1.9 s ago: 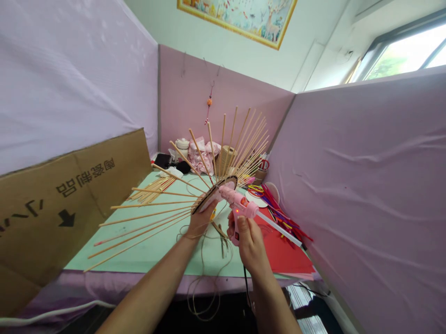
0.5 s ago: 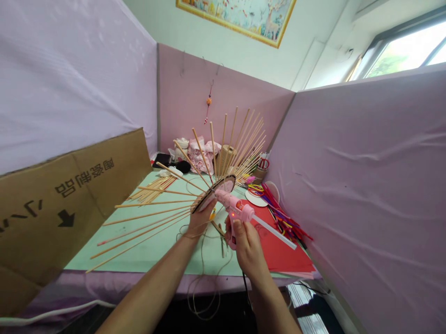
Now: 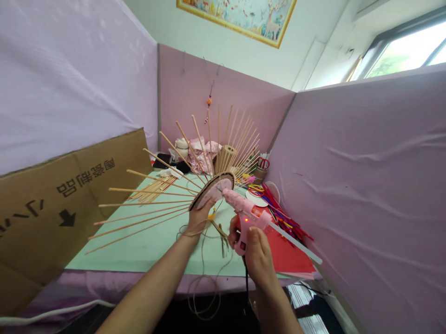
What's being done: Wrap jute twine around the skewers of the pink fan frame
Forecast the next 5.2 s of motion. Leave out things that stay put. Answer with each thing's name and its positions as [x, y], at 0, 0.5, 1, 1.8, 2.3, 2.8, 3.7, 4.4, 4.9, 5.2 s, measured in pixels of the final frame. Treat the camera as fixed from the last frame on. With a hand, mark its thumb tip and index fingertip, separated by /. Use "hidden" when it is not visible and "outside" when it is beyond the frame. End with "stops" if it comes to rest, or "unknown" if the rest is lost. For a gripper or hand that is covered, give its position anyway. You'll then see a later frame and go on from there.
pink fan frame with wooden skewers: [211, 188] [204, 181] [206, 182] [207, 186] [213, 188] [217, 190] [218, 192] [219, 195] stops
pink hot glue gun: [247, 214] [257, 216] [253, 223] stops
left hand: [230, 195]/[226, 189] [218, 189]/[212, 188] [219, 190]/[219, 190] [220, 189]/[218, 188] [225, 191]/[224, 193] [224, 191]/[225, 191] [227, 192]/[226, 191] stops
right hand: [264, 221]/[246, 222] [271, 214]/[279, 214] [220, 192]/[225, 187] [192, 168]/[191, 170] [177, 158]/[178, 155] [234, 171]/[222, 170] [230, 175]/[220, 175] [227, 176]/[216, 176] stops

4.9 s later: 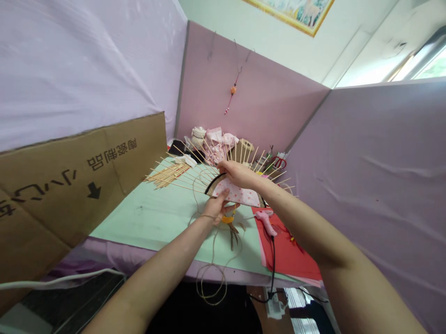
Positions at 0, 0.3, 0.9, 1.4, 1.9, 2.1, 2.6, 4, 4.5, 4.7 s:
pink fan frame with wooden skewers: [233, 186] [233, 187] [233, 187] [233, 188] [233, 186] [232, 180] [231, 176] [229, 179] stops
right hand: [244, 169]/[232, 168] [243, 170]/[231, 169] [243, 171]/[232, 171] [244, 173]/[232, 173] [247, 169]/[234, 165] [258, 161]/[246, 154] [260, 164]/[249, 156] [250, 170]/[237, 164] [246, 173]/[233, 170] [245, 173]/[233, 170]

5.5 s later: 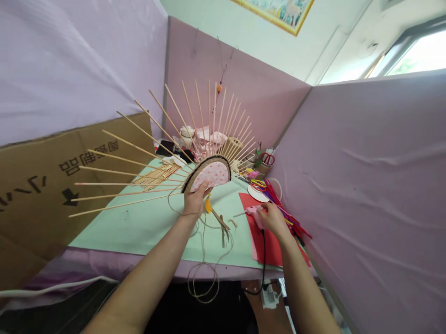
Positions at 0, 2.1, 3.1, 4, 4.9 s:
pink fan frame with wooden skewers: [208, 170] hidden [213, 179] stops
pink hot glue gun: [256, 214] [243, 203] [238, 197] stops
right hand: [274, 206]/[275, 203] [260, 213]/[245, 214] [253, 201]/[241, 207] [253, 204]/[240, 210] [251, 207]/[238, 212]

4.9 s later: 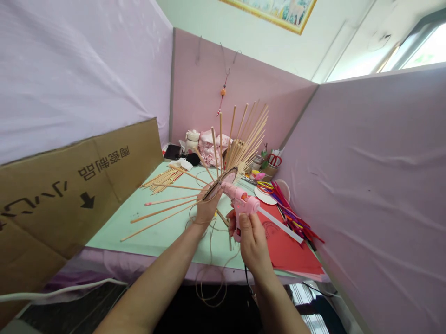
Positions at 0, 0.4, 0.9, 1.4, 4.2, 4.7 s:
pink hot glue gun: [243, 202] [243, 203] [243, 202] [238, 205] [243, 222] [269, 218]
left hand: [238, 186]/[236, 184] [237, 186]/[236, 182] [237, 186]/[236, 181] [236, 187]/[234, 184] [235, 185]/[229, 181] [230, 182]/[226, 181]
right hand: [257, 209]/[244, 214] [258, 210]/[245, 214] [257, 209]/[244, 214] [253, 211]/[241, 217] [256, 230]/[240, 227] [283, 217]/[290, 217]

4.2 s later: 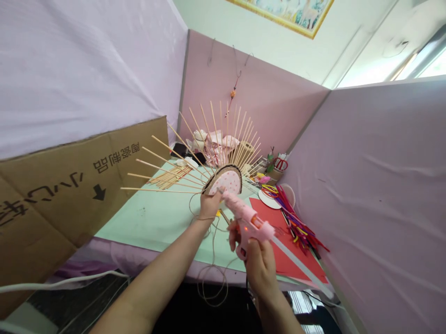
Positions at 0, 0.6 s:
pink hot glue gun: [249, 223] [273, 221]
right hand: [263, 231]/[246, 227] [287, 220]/[294, 222]

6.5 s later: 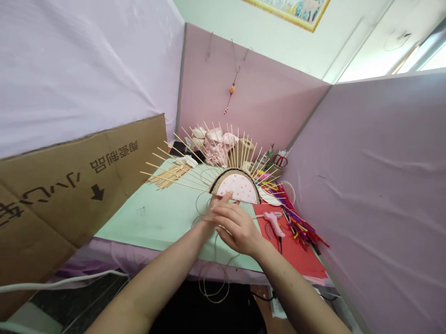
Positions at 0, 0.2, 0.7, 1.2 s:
pink fan frame with wooden skewers: [234, 182] [235, 179] [232, 174] [230, 173]
left hand: [247, 190]/[246, 193] [248, 187]/[246, 187] [243, 185]/[238, 186] [242, 184]/[238, 183]
right hand: [234, 224]/[226, 218] [252, 216]/[246, 209] [287, 217]/[294, 217] [290, 218]/[295, 223]

